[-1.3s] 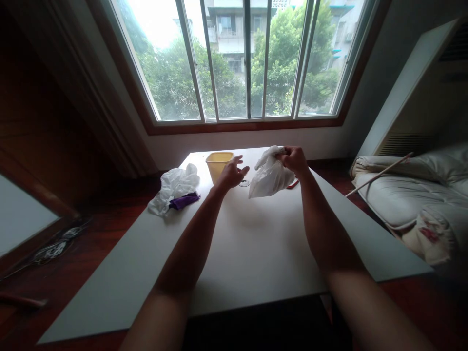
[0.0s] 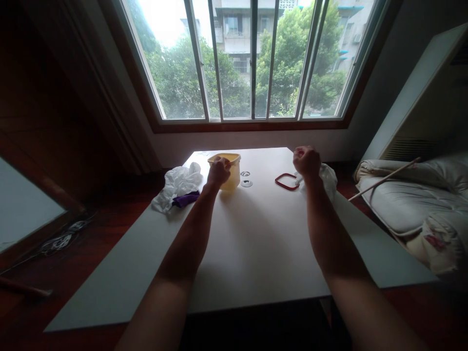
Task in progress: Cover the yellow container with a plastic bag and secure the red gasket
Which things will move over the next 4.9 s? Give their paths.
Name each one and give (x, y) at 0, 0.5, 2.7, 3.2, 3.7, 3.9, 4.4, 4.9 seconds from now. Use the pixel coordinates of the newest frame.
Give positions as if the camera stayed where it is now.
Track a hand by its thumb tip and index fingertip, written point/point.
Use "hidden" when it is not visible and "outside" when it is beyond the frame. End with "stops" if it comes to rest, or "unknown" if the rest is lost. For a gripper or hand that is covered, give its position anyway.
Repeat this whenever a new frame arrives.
yellow plastic container: (228, 173) (250, 181) (254, 182) (248, 170) stops
empty translucent white plastic bag: (178, 185) (178, 185) hidden (225, 183) (240, 197) (243, 197) (243, 193) (246, 190)
purple cloth: (186, 199) (186, 199) (186, 199) (215, 205) stops
left hand: (228, 165)/(230, 164) (239, 175)/(240, 175) unknown
right hand: (297, 152)/(296, 150) (267, 162)/(266, 165) (257, 168)/(256, 170) (246, 168)/(247, 160) (265, 174)/(264, 175) (266, 174)/(263, 173) (262, 173)/(258, 165) (264, 166)/(266, 167)

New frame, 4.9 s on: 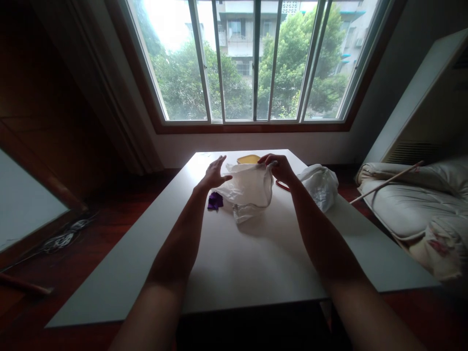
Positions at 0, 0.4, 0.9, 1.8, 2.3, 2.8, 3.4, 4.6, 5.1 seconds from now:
empty translucent white plastic bag: (246, 190) (244, 189) (247, 189) (236, 183) (236, 187) (248, 181) (240, 178) (237, 179) (233, 178)
left hand: (231, 177)/(227, 158) (235, 167)/(232, 169) (224, 181)/(218, 180) (209, 167)/(202, 161) (197, 175)/(191, 166) (238, 211)/(235, 202) (191, 156)/(189, 158) (236, 162)/(237, 167) (229, 156)/(232, 165)
right hand: (265, 167)/(267, 168) (267, 161)/(270, 161) (285, 155)/(289, 153) (278, 176)/(273, 167) (283, 166)/(282, 168) (277, 148)/(275, 155) (280, 157)/(279, 157) (258, 177)/(256, 180) (245, 183)/(249, 174)

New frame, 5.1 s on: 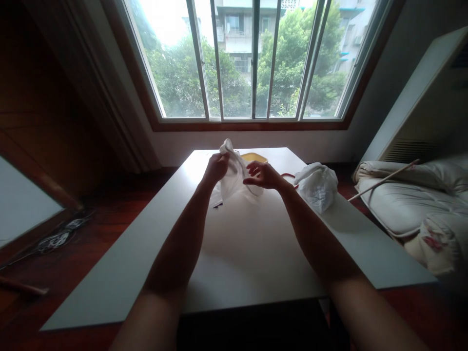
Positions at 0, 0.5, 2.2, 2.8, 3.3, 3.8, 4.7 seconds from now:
empty translucent white plastic bag: (232, 176) (238, 181) (243, 183) (244, 192) (239, 187) (236, 191) (245, 204)
right hand: (244, 182)/(248, 172) (253, 163)/(254, 166) (267, 168)/(270, 169) (275, 172)/(271, 168) (289, 172)/(287, 167) (255, 173)/(252, 160) (264, 176)/(255, 166)

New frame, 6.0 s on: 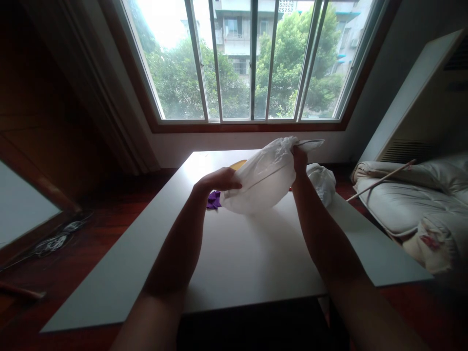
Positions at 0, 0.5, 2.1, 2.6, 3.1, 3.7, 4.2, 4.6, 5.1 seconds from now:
yellow plastic container: (241, 167) (241, 167) (246, 189) (251, 193) (250, 192) (248, 197) stops
empty translucent white plastic bag: (263, 179) (251, 159) (262, 184) (264, 197) (258, 194) (254, 180) (260, 181) (258, 180) (251, 178)
left hand: (242, 187)/(237, 186) (242, 157)/(246, 156) (248, 172)/(245, 163) (256, 181)/(259, 179) (244, 176)/(247, 174) (232, 170)/(238, 164) (247, 185)/(248, 189) (248, 170)/(246, 156) (210, 166)/(213, 163)
right hand: (287, 142)/(282, 140) (253, 164)/(258, 145) unknown

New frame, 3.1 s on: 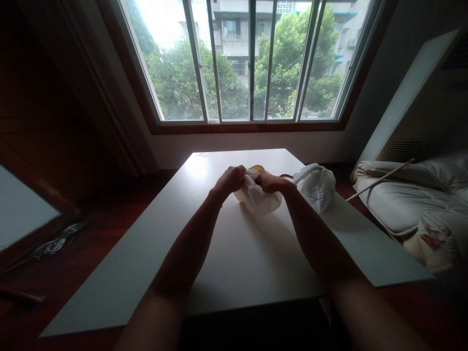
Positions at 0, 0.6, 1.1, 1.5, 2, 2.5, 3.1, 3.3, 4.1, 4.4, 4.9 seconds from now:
empty translucent white plastic bag: (257, 195) (254, 181) (259, 182) (258, 181) (250, 179) (253, 183) (251, 181) (251, 178) (255, 178) (251, 175) (250, 176)
left hand: (244, 177)/(247, 175) (231, 171)/(237, 165) (246, 186)/(248, 190) (247, 171)/(245, 157) (210, 167)/(212, 164) (240, 174)/(241, 171) (226, 158)/(228, 160) (224, 156)/(226, 157) (254, 185)/(252, 171) (236, 176)/(240, 174) (239, 173)/(243, 172)

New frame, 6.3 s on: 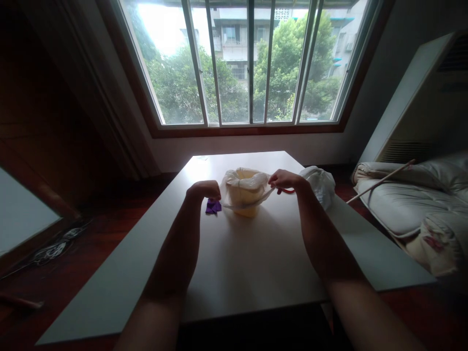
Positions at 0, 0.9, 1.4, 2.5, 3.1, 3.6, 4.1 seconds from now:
yellow plastic container: (245, 195) (247, 196) (249, 195) (251, 171) (253, 171) (249, 181) (250, 179)
empty translucent white plastic bag: (245, 188) (246, 192) (249, 191) (251, 178) (248, 177) (249, 186) (250, 186)
left hand: (222, 201)/(219, 199) (241, 178)/(245, 178) (235, 173)/(231, 177) (247, 194)/(234, 165) (221, 172)/(217, 168) (234, 170)/(234, 168) (230, 169)/(230, 177)
right hand: (269, 187)/(268, 186) (264, 203)/(258, 190) unknown

